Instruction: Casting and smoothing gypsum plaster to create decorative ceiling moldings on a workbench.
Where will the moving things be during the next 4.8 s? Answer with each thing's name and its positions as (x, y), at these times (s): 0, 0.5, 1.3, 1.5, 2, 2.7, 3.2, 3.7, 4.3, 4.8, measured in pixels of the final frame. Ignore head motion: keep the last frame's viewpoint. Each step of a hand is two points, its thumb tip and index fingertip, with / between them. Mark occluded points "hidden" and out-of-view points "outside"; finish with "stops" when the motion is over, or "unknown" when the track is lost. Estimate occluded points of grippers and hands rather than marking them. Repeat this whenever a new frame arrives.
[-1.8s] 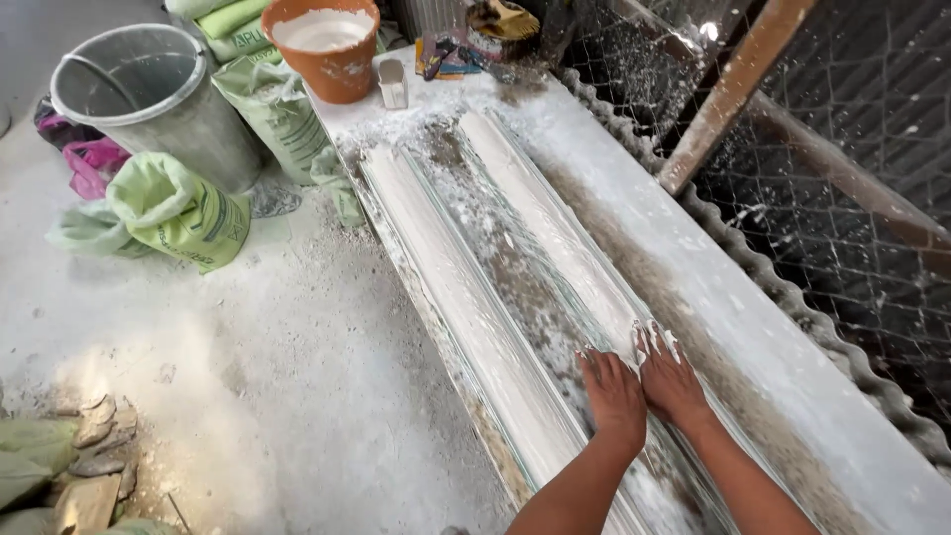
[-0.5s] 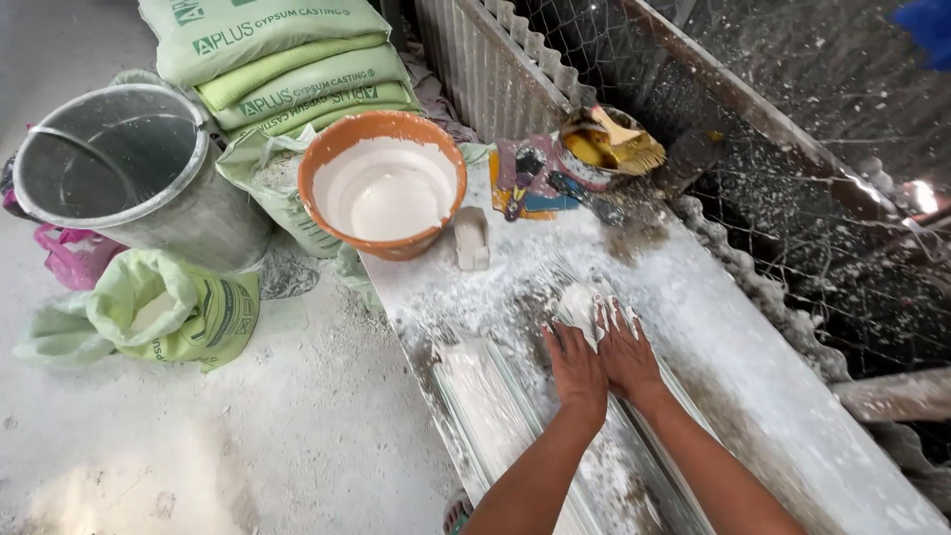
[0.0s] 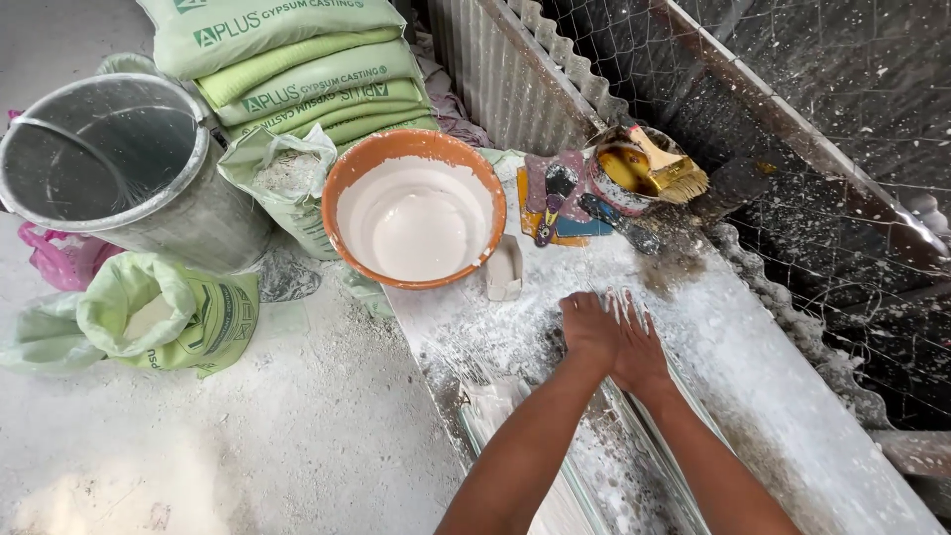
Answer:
left hand: (610, 339)/(604, 307) (627, 315)/(607, 292) outside outside outside outside unknown
right hand: (603, 355)/(610, 303) (598, 345)/(622, 306) outside outside outside outside outside outside outside outside

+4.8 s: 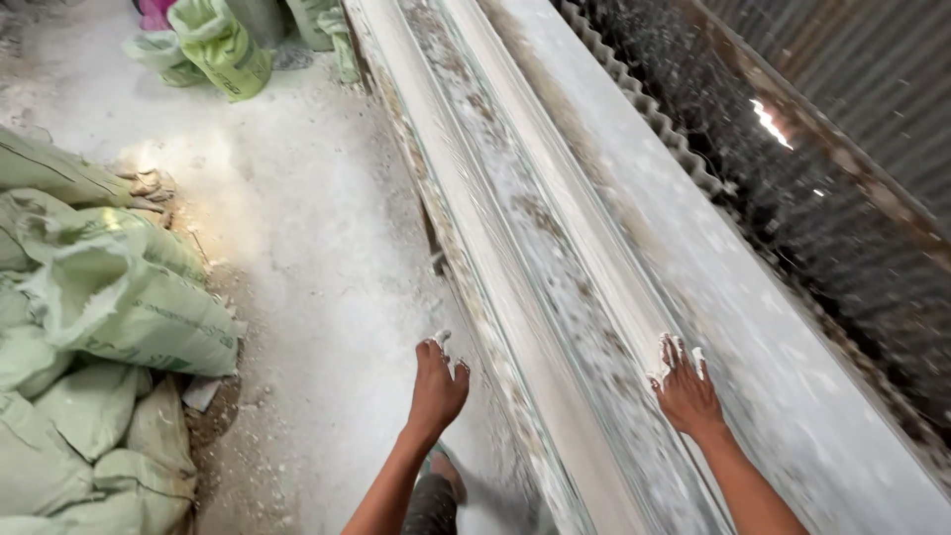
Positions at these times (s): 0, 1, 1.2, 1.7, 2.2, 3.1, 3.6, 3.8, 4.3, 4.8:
left hand: (459, 364)/(438, 339) (340, 102)/(329, 86) (344, 75)/(334, 62) (348, 13)/(338, 5) outside outside outside outside outside (455, 6)/outside
right hand: (651, 377)/(666, 340) (502, 120)/(512, 95) (486, 94)/(497, 73) (450, 13)/outside outside outside outside outside (500, 52)/(506, 52) outside

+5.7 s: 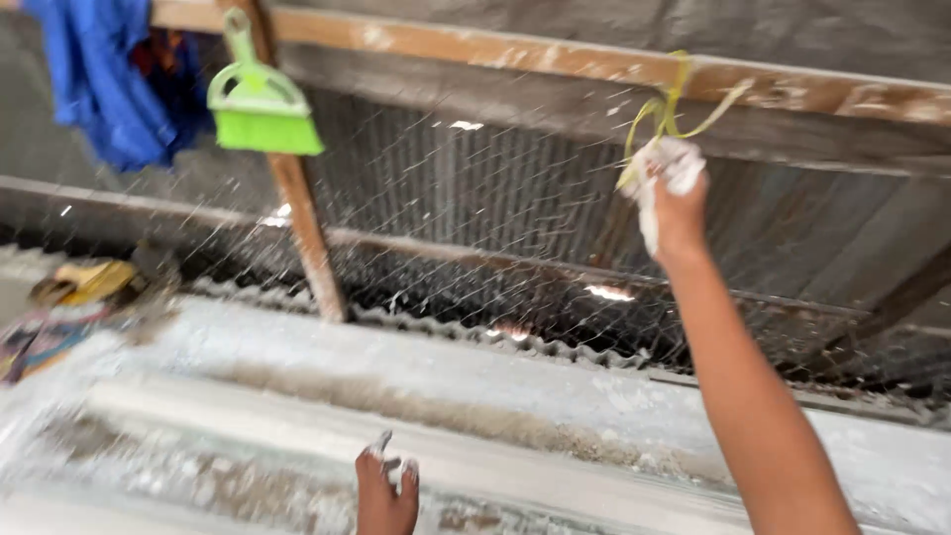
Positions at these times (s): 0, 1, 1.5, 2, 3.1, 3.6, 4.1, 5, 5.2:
yellow string loop: (651, 131) outside (190, 392) (202, 337) (196, 354) stops
yellow string loop: hidden outside outside outside outside (57, 445) (92, 457) stops
left hand: (408, 465)/(384, 430) outside outside outside outside (61, 441)/(70, 440) (80, 461)/(87, 452) (65, 458)/(65, 455) (69, 458)/(68, 455)
right hand: (651, 161)/(665, 146) outside (191, 400)/(198, 393) (203, 329)/(210, 322) (49, 434)/(61, 417) (95, 456)/(103, 446) (95, 491)/(123, 454) (168, 443)/(209, 428) (148, 452)/(175, 444)

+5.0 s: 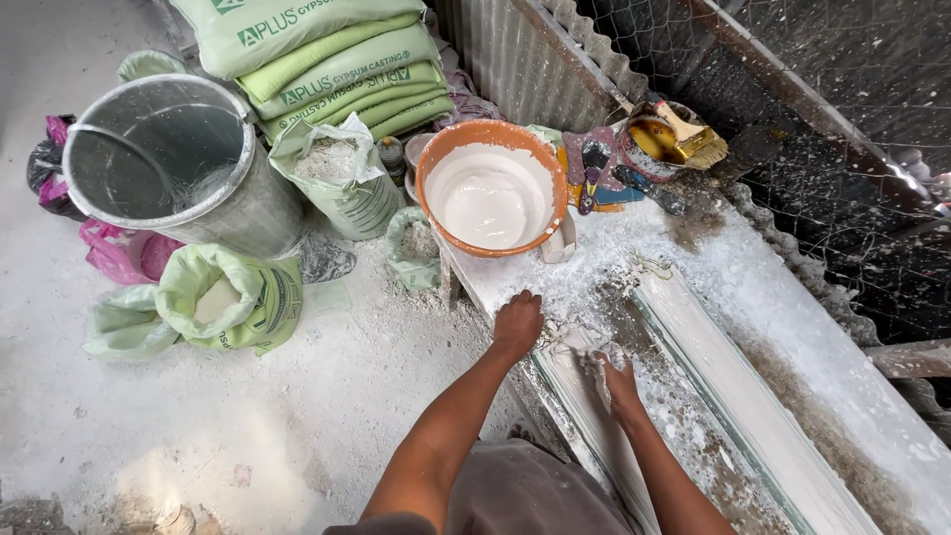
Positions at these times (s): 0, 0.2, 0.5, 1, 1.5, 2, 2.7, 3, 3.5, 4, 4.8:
left hand: (537, 317)/(535, 309) (540, 319)/(537, 312) (532, 315)/(531, 302) (527, 359)/(545, 351) (552, 371)/(558, 352) (558, 376)/(564, 348) (595, 418)/(593, 385) (557, 378)/(556, 353) (553, 367)/(556, 345) (553, 360)/(555, 344) (561, 361)/(568, 332)
right hand: (595, 352)/(614, 348) (582, 352)/(591, 349) (569, 355)/(588, 359) (573, 361)/(587, 356) (572, 360)/(592, 361) (593, 382)/(605, 378) (623, 411)/(628, 398) (570, 350)/(586, 340) (562, 342)/(582, 336) (564, 352)/(583, 342) (606, 445)/(633, 437)

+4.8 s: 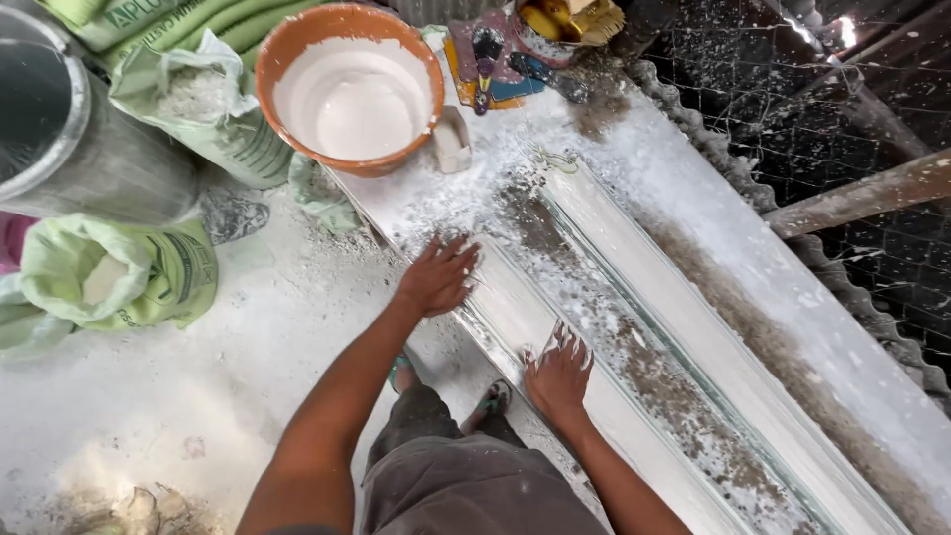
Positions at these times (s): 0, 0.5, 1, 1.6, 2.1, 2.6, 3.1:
left hand: (469, 287)/(475, 256) (433, 286)/(430, 256) (435, 297)/(446, 279) (476, 294)/(484, 268) (418, 308)/(412, 278) (347, 360)/(325, 334) (420, 285)/(417, 259)
right hand: (530, 359)/(557, 346) (537, 372)/(562, 378) (457, 276)/(490, 258) (590, 420)/(614, 444) (488, 310)/(496, 283) (461, 221)/(464, 219) (478, 245)/(501, 231)

